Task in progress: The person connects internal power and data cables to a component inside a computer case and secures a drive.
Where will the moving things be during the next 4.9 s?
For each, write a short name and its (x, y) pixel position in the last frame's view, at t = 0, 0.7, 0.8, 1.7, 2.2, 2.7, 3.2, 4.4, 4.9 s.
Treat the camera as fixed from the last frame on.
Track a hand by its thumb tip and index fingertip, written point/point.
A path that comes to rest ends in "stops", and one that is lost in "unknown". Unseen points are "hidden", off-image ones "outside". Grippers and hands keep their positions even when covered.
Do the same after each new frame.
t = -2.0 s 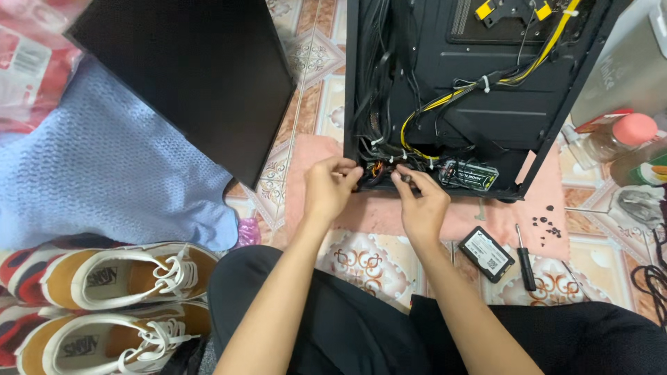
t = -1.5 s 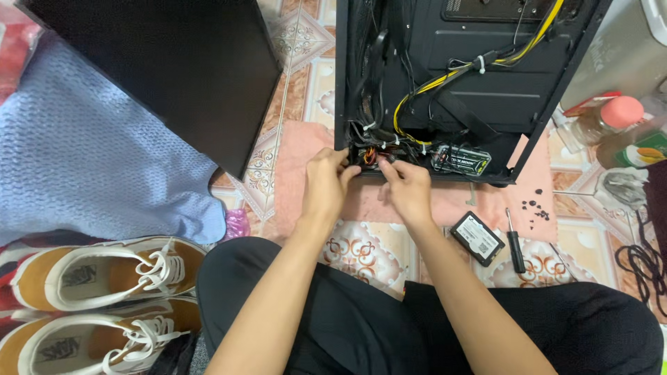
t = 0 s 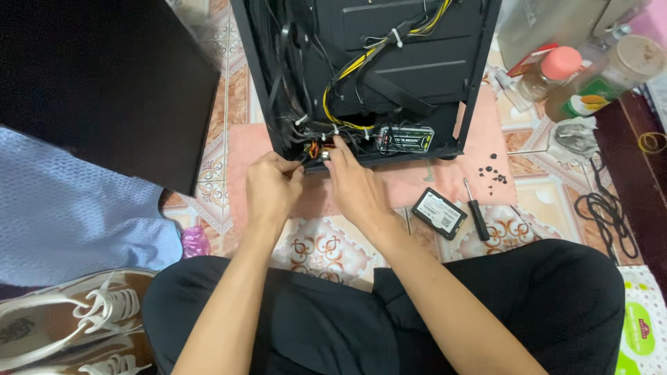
left hand: (300, 170)/(301, 167) (299, 169)/(300, 162) (299, 168)/(300, 162) (300, 167)/(299, 160) (304, 168)/(303, 162) (300, 167)/(301, 160) (323, 162)/(323, 166) (328, 150)/(330, 141) (319, 151)/(268, 138)
right hand: (329, 164)/(331, 160) (327, 155)/(335, 156) (326, 157)/(333, 155) (326, 146)/(327, 140) (333, 145)/(326, 148) (331, 143)/(327, 146) (332, 144)/(332, 140) stops

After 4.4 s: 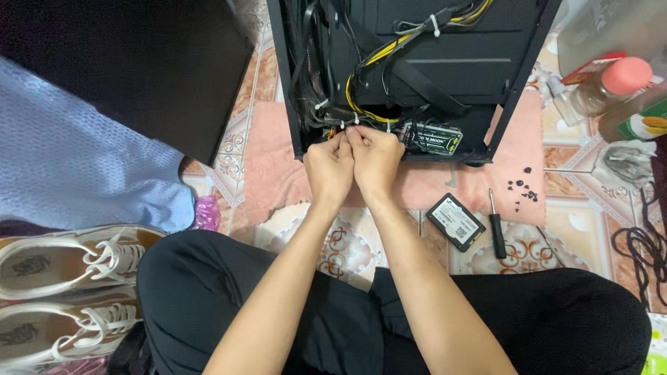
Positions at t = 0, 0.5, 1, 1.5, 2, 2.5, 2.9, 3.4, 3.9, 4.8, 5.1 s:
left hand: (345, 139)/(349, 131) (335, 139)/(283, 119) (343, 135)/(290, 106) (338, 136)/(289, 108) (339, 135)/(290, 106) (293, 106)/(279, 79) (300, 89)/(288, 80) (292, 86)/(282, 88) (294, 86)/(279, 87) (294, 81)/(282, 88) (304, 118)/(284, 83)
right hand: (348, 130)/(350, 124) (348, 129)/(352, 127) (354, 131)/(356, 128) (353, 131)/(355, 127) (351, 130)/(354, 128) (343, 136)/(345, 128) (310, 26)/(317, 24) (285, 15)/outside outside (288, 18)/(279, 6) (323, 45)/(303, 9)

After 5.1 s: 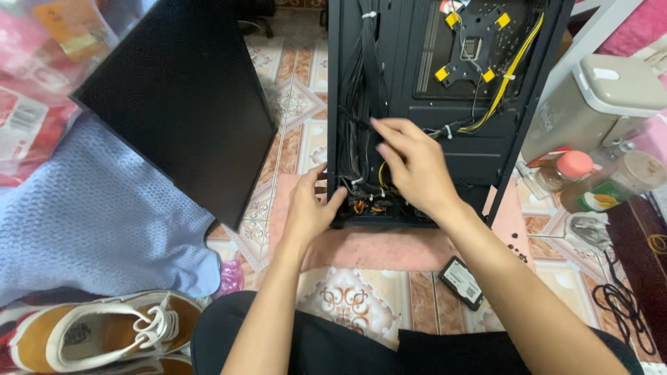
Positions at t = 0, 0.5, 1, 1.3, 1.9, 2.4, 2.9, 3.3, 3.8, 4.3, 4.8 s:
black 2.5-inch SSD: (462, 283) (462, 283) (462, 283) (462, 280) (463, 281) (469, 274) (454, 297) (451, 298) (448, 298) (455, 292) (455, 292)
left hand: (347, 194)/(329, 166) (358, 193)/(327, 168) (351, 222)/(335, 187) (349, 218)/(330, 184) (340, 217)/(320, 199) (336, 223)/(316, 204) (353, 221)/(318, 198) (362, 219)/(318, 141) (356, 214)/(335, 153) (360, 214)/(318, 158) (424, 232)/(433, 220)
right hand: (381, 146)/(370, 123) (394, 286)/(389, 283) (514, 304)/(511, 293) (466, 301)/(469, 275) (454, 295)/(471, 266) (469, 270)/(463, 257) (461, 306)/(459, 279) (444, 298)/(446, 283) (455, 298)/(455, 276) (448, 250)/(440, 238) (426, 226)/(426, 226)

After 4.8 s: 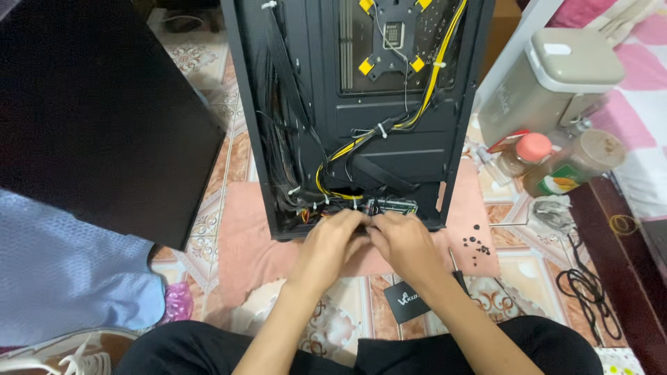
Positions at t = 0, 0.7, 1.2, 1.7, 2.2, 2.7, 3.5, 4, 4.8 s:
black flat cable with plug: (349, 172) (359, 181) (350, 181) (358, 172) (354, 171) (350, 179) stops
black power connector lead: (365, 217) (336, 202) (350, 202) (347, 189) (342, 195) stops
left hand: (365, 240)/(373, 226) (334, 210)/(334, 207) (348, 208)/(350, 204) (343, 199)/(346, 195) stops
right hand: (371, 231)/(372, 230) (365, 181)/(364, 187) (345, 180)/(355, 177) (357, 172)/(358, 173) (350, 164)/(351, 172) (348, 166)/(352, 175) stops

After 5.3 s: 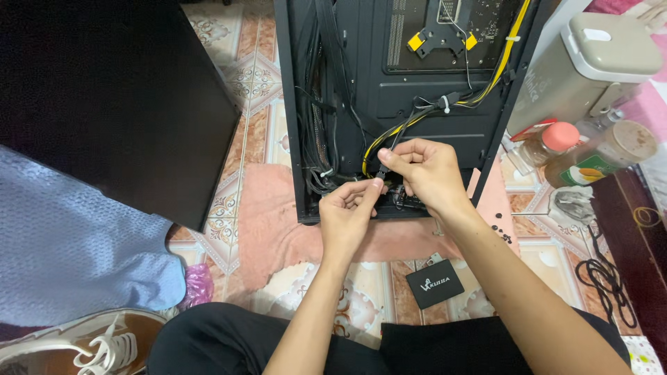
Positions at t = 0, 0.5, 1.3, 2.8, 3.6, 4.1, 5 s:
Coolmoon fan controller hub: (409, 200) (409, 200) (409, 200) (409, 200) (421, 199) (423, 197) (427, 198)
left hand: (382, 183)/(380, 180) (381, 180)/(378, 177) (379, 180)/(377, 176) (391, 208)/(384, 209) (400, 217)/(397, 201) (412, 210)/(397, 197) (416, 204)/(392, 205)
right hand: (385, 152)/(391, 157) (383, 155)/(388, 159) (380, 159)/(384, 161) (437, 220)/(439, 213) (438, 216)/(445, 209) (442, 203)/(446, 202) (448, 196)/(473, 166)

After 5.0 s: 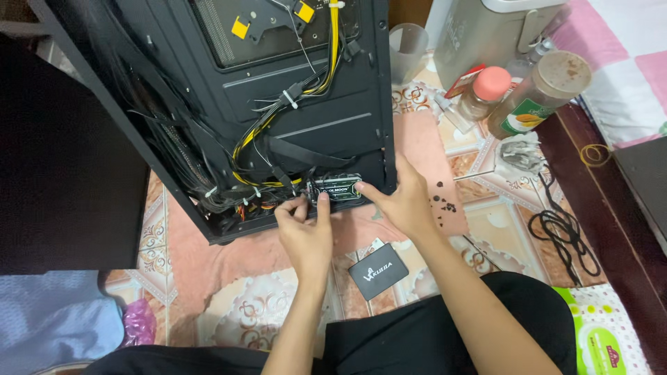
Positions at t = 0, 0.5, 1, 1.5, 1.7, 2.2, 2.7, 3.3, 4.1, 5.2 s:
left hand: (325, 199)/(303, 204) (319, 192)/(302, 193) (322, 189)/(302, 189) (322, 217)/(303, 198) (320, 218)/(303, 201) (322, 216)/(303, 200) (330, 216)/(299, 195) (314, 219)/(302, 206) (311, 225)/(304, 208) (270, 218)/(276, 211)
right hand: (353, 185)/(375, 145) (358, 185)/(381, 178) (358, 183)/(379, 175) (388, 169)/(382, 163) (391, 169)/(384, 164) (378, 164)/(374, 152) (363, 205)/(382, 148) (336, 217)/(335, 195) (342, 205)/(341, 199) (303, 213)/(309, 210)

